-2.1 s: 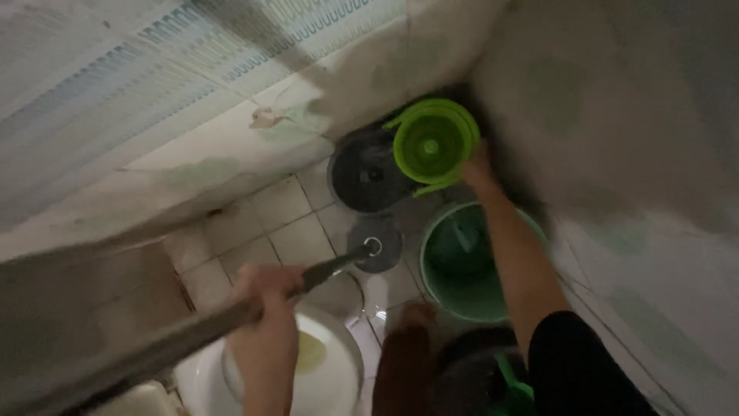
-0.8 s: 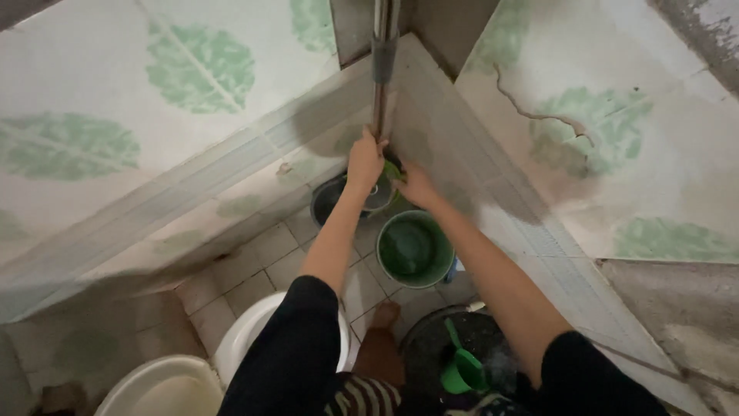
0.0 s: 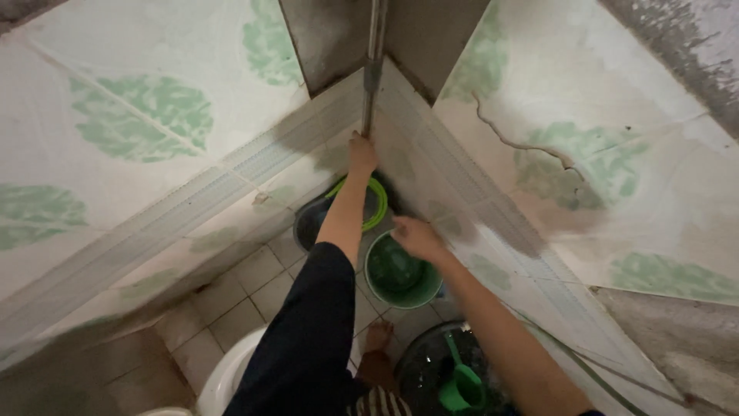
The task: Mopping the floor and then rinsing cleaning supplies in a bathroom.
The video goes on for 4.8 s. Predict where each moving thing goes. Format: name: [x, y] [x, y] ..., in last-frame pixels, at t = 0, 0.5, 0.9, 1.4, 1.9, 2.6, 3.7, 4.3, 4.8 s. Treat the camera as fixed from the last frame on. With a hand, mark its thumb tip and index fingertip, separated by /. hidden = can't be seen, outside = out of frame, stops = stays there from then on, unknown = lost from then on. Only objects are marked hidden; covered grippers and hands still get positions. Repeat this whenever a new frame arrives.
spin mop with metal handle: [367, 121] [365, 121] [346, 147] stops
green plastic water dipper: [462, 386] [462, 386] [462, 386] [462, 386] [462, 386] [462, 386] [446, 370] [484, 398] [441, 401]
left hand: [370, 137]/[354, 128] [375, 122]/[360, 105] [353, 160]/[346, 141] [394, 321]/[387, 320] [391, 379]/[380, 361] outside outside/[417, 399] [411, 408]/[411, 390] [394, 409]/[391, 398]
right hand: [393, 233]/[395, 218] [402, 252]/[407, 241] [404, 276]/[410, 268] [405, 329]/[408, 331] [407, 398]/[418, 378] outside [457, 359]/[453, 339] outside outside

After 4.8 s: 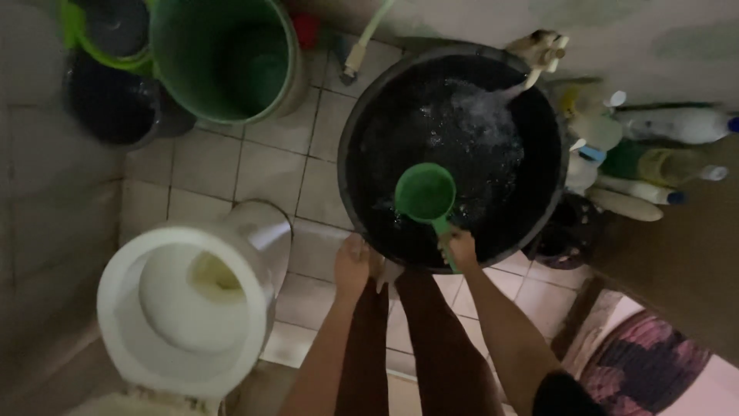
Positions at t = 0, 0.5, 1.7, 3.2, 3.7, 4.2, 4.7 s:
green plastic water dipper: [426, 196] [420, 261] [354, 268] [503, 300] [496, 267] [496, 267] [559, 224]
left hand: [365, 244]/[359, 235] [358, 238]/[371, 242] [341, 290]/[337, 277] [385, 314]/[371, 304] [397, 308]/[381, 292] [410, 303]/[393, 285] [425, 285]/[409, 267]
right hand: [443, 237]/[440, 235] [466, 316]/[468, 285] [404, 291]/[404, 282] [537, 301]/[538, 313] [500, 297]/[498, 288] [491, 304]/[496, 294] [527, 281]/[543, 250]

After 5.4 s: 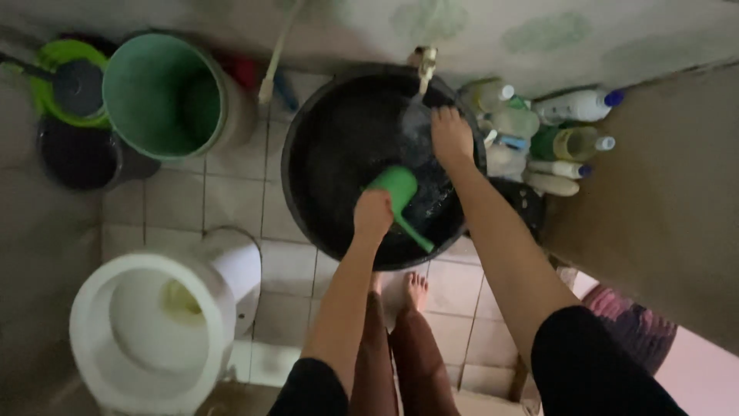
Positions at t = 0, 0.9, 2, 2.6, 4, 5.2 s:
green plastic water dipper: [394, 191] [357, 151] [381, 206] stops
brass water tap: [427, 62] [427, 56] [437, 81] stops
left hand: [388, 211]/[389, 200] [378, 181]/[369, 159] [379, 262]/[365, 221] [477, 350]/[447, 289] outside outside/[600, 384]
right hand: [439, 130]/[437, 114] [426, 54]/[443, 53] [449, 265]/[479, 223] [556, 370]/[642, 331] outside outside

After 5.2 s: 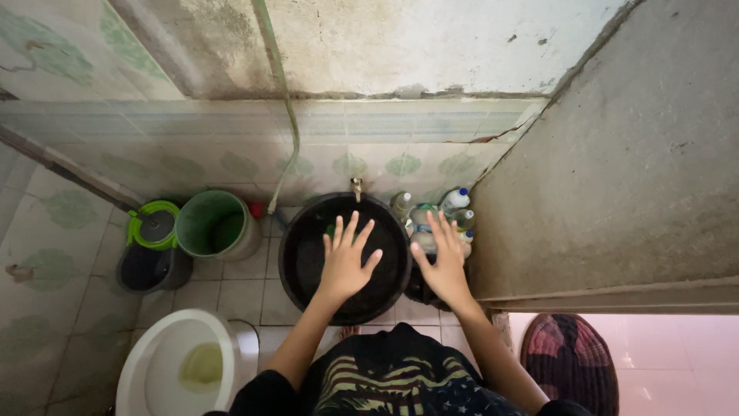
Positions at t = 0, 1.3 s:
left hand: [379, 254]/[372, 222] [352, 244]/[323, 202]
right hand: [413, 246]/[429, 214] [471, 232]/[490, 202]

